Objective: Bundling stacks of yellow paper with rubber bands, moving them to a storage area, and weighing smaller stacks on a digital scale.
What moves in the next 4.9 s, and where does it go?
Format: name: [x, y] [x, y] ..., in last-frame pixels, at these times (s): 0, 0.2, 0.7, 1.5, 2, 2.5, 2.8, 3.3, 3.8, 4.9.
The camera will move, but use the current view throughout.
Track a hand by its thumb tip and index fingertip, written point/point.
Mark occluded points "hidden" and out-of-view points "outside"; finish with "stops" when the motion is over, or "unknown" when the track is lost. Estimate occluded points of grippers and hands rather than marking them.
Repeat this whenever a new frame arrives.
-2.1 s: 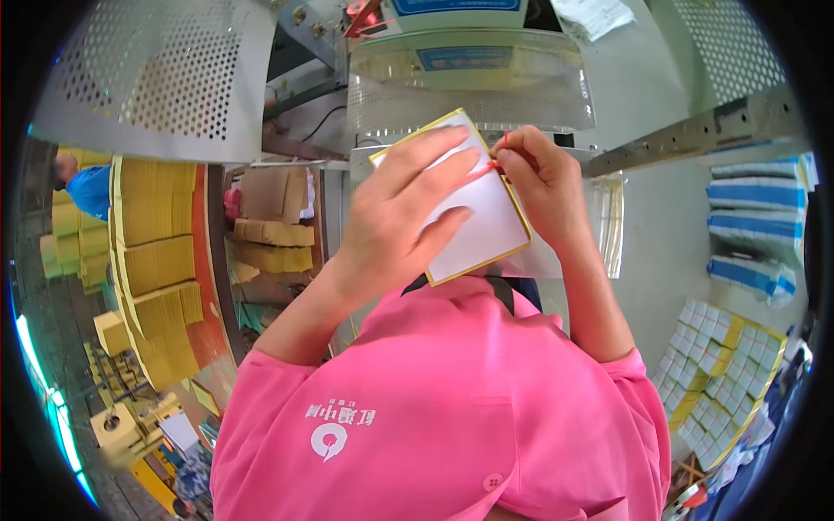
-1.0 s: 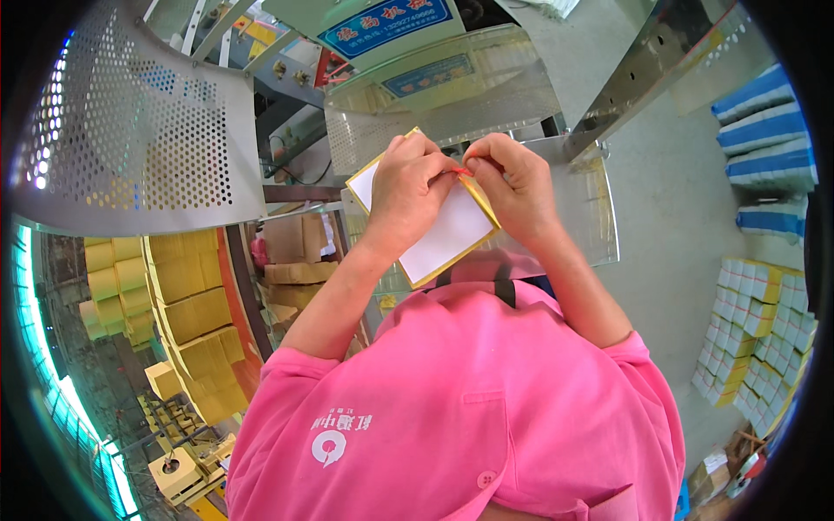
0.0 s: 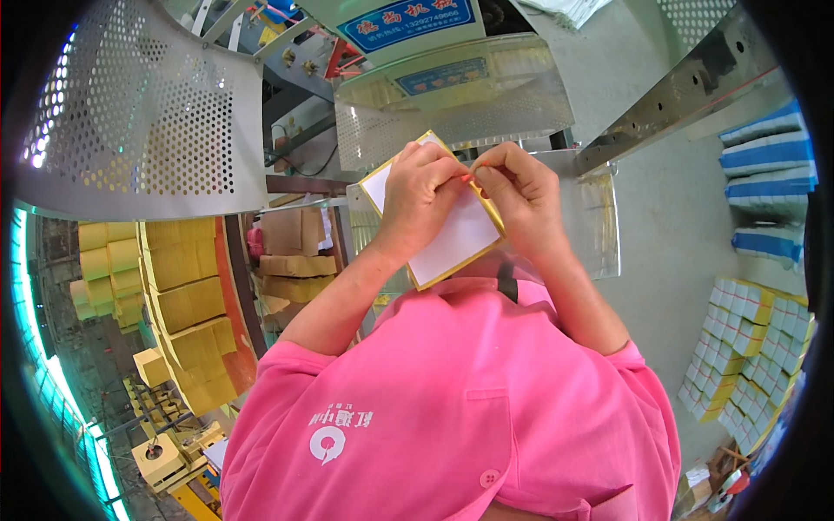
yellow paper stack with white cover sheets: [434, 212] [434, 212] [433, 215] [444, 214] [470, 203] [478, 195] [484, 190] [503, 182] [515, 188] [507, 191]
knotted red plastic band: [469, 178] [475, 175] [470, 175] [414, 133] stops
left hand: [462, 182]/[460, 176] [464, 182]/[462, 174] [447, 178]/[454, 167] [321, 91]/[330, 83] [439, 236]/[442, 242] [451, 229]/[460, 227] [448, 229]/[455, 226] [446, 215]/[453, 207] [446, 216]/[457, 200] [434, 191]/[441, 182]
right hand: [482, 175]/[481, 174] [499, 167]/[498, 167] [476, 218]/[475, 201] [491, 223]/[471, 199] [464, 208]/[457, 199] [465, 184]/[484, 176] [490, 162]/[489, 138] [547, 136]/[537, 120] [578, 150]/[569, 136] [575, 172]/[566, 168]

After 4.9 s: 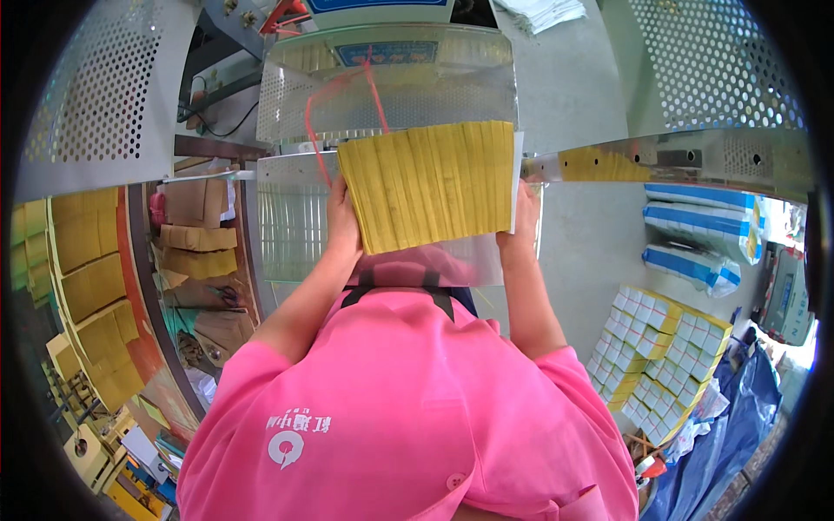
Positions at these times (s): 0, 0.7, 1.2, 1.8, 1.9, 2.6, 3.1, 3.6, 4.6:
yellow paper stack with white cover sheets: [430, 185] [447, 180] [468, 177] [445, 178] [447, 178] [447, 179] [384, 191] [382, 191] [409, 180]
knotted red plastic band: [341, 102] [341, 102] [269, 91] [552, 287] [555, 272] hidden hidden [515, 128] [515, 128]
left hand: [354, 177]/[363, 167] [372, 170]/[391, 165] [379, 180]/[394, 169] [352, 160]/[385, 157] [358, 161]/[387, 158] [373, 161]/[395, 160] [305, 173]/[324, 169] [308, 179]/[328, 173] [338, 162]/[361, 153]
right hand: [508, 178]/[498, 172] [443, 150]/[443, 131] [277, 117]/[284, 117] [587, 279]/[587, 283] [594, 249]/[598, 253] [527, 200]/[516, 194] [459, 208]/[461, 195] [464, 202]/[461, 184] [488, 172]/[480, 149]

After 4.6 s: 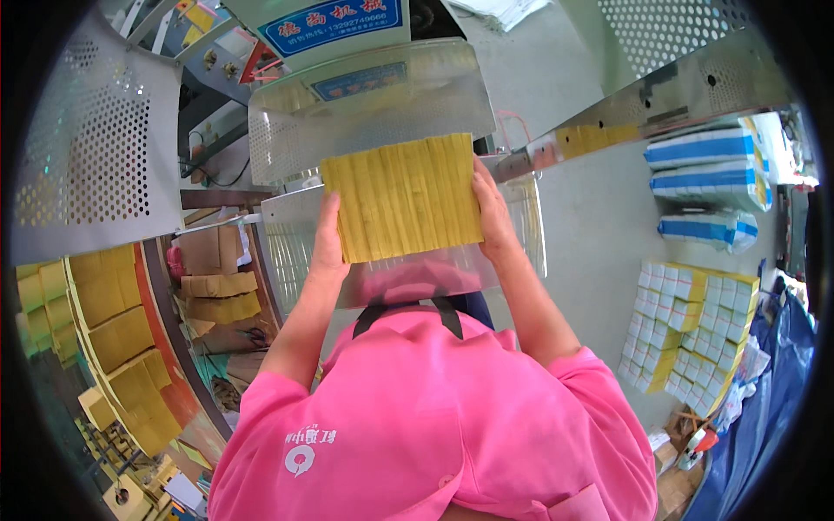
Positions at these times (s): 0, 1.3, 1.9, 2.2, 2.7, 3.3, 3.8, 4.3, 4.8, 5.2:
yellow paper stack with white cover sheets: [404, 198] [417, 159] [422, 158] [426, 158] [414, 165] [398, 196] [439, 288] [611, 371] [669, 369] [677, 366]
left hand: [333, 192]/[356, 181] [360, 162]/[361, 148] [366, 159]/[368, 149] [372, 162]/[379, 156] [359, 168]/[361, 160] [317, 184]/[335, 180] [386, 253]/[410, 248] [625, 335]/[622, 338] [682, 332]/[673, 344] [678, 342]/[674, 349]
right hand: [476, 176]/[467, 156] [488, 139]/[470, 124] [490, 137]/[468, 134] [485, 139]/[466, 137] [480, 144]/[464, 138] [465, 183]/[449, 171] [496, 297]/[494, 275] [623, 392]/[624, 372] [673, 389]/[672, 379] [689, 376]/[685, 366]

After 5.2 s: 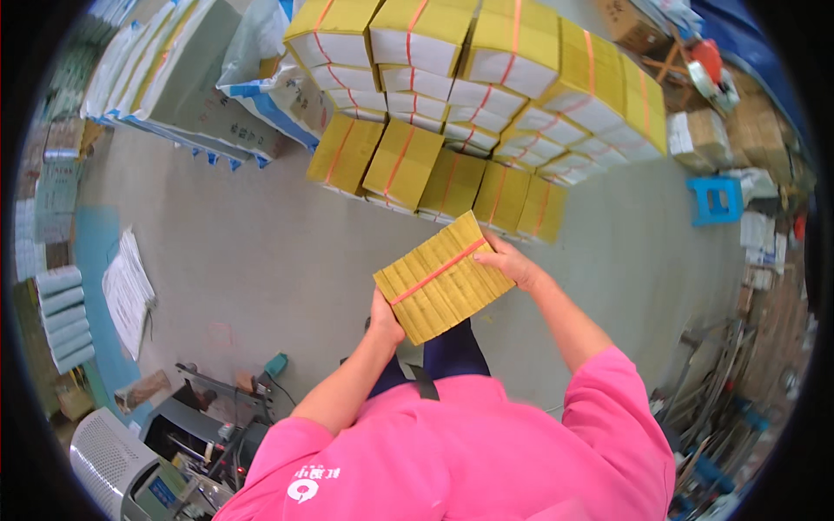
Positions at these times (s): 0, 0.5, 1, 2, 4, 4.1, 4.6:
yellow paper stack with white cover sheets: [443, 277] [463, 191] [457, 192] hidden hidden hidden hidden
left hand: [387, 273]/[413, 267] [426, 219]/[439, 210] [415, 216]/[424, 208] [411, 462]/[408, 456] outside outside outside
right hand: [476, 254]/[472, 228] [470, 163]/[457, 153] [457, 163]/[445, 148] [428, 337]/[430, 328] outside outside outside

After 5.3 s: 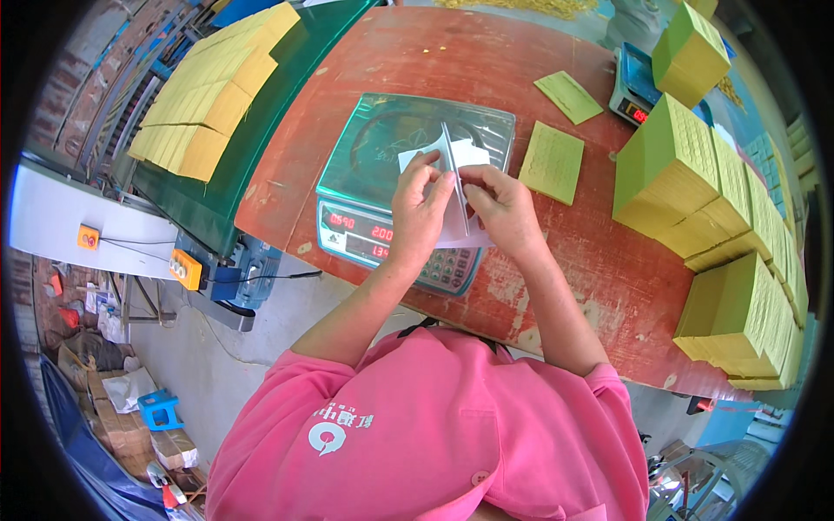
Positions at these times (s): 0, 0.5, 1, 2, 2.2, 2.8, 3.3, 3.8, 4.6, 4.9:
left hand: [451, 176]/[447, 186] [435, 180]/[436, 183] [440, 187]/[442, 179] [450, 178]/[444, 176] [449, 186]/[441, 183] [451, 181]/[445, 180] [438, 190]/[438, 189] [441, 186]/[441, 186] [444, 184]/[445, 185] [443, 182]/[436, 167]
right hand: [468, 190]/[460, 174] [471, 186]/[471, 184] [465, 193]/[467, 193] [469, 185]/[467, 182] [469, 191]/[469, 192] [474, 188]/[469, 191] [485, 183]/[485, 161] [456, 189]/[460, 189] [485, 187]/[480, 171] [477, 178]/[478, 176]

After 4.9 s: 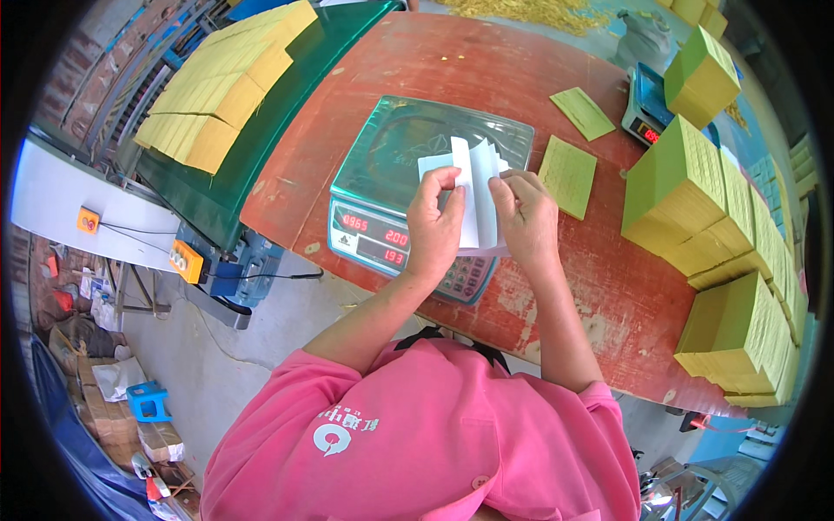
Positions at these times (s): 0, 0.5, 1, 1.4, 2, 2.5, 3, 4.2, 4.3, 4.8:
white paper sheet: [463, 182] [384, 164] [706, 171] [672, 140] [669, 142] [663, 151] [659, 145] [651, 409] [648, 399] [572, 337]
white paper sheet: [485, 193] [548, 188] [630, 326] [628, 328] [625, 329] [624, 330] [627, 329] [544, 402] [550, 395] [576, 428]
yellow paper stack: [675, 182] [675, 182] [675, 182] [675, 182] [675, 182] [657, 194] [653, 189] [573, 378] [586, 367] [600, 411]
left hand: [464, 191]/[458, 176] [356, 196]/[365, 152] [702, 137]/[699, 131] [667, 119]/[662, 104] [658, 124]/[658, 112] [683, 137]/[670, 132] [680, 140]/[669, 139] [664, 373]/[704, 362] [657, 368]/[705, 350] [595, 347]/[622, 310]
right hand: [499, 189]/[500, 188] [588, 216]/[594, 221] [650, 336]/[651, 333] [645, 333]/[647, 331] [642, 333]/[645, 330] [643, 334]/[645, 332] [645, 334]/[648, 332] [568, 391]/[562, 380] [569, 391]/[566, 381] [571, 443]/[574, 438]

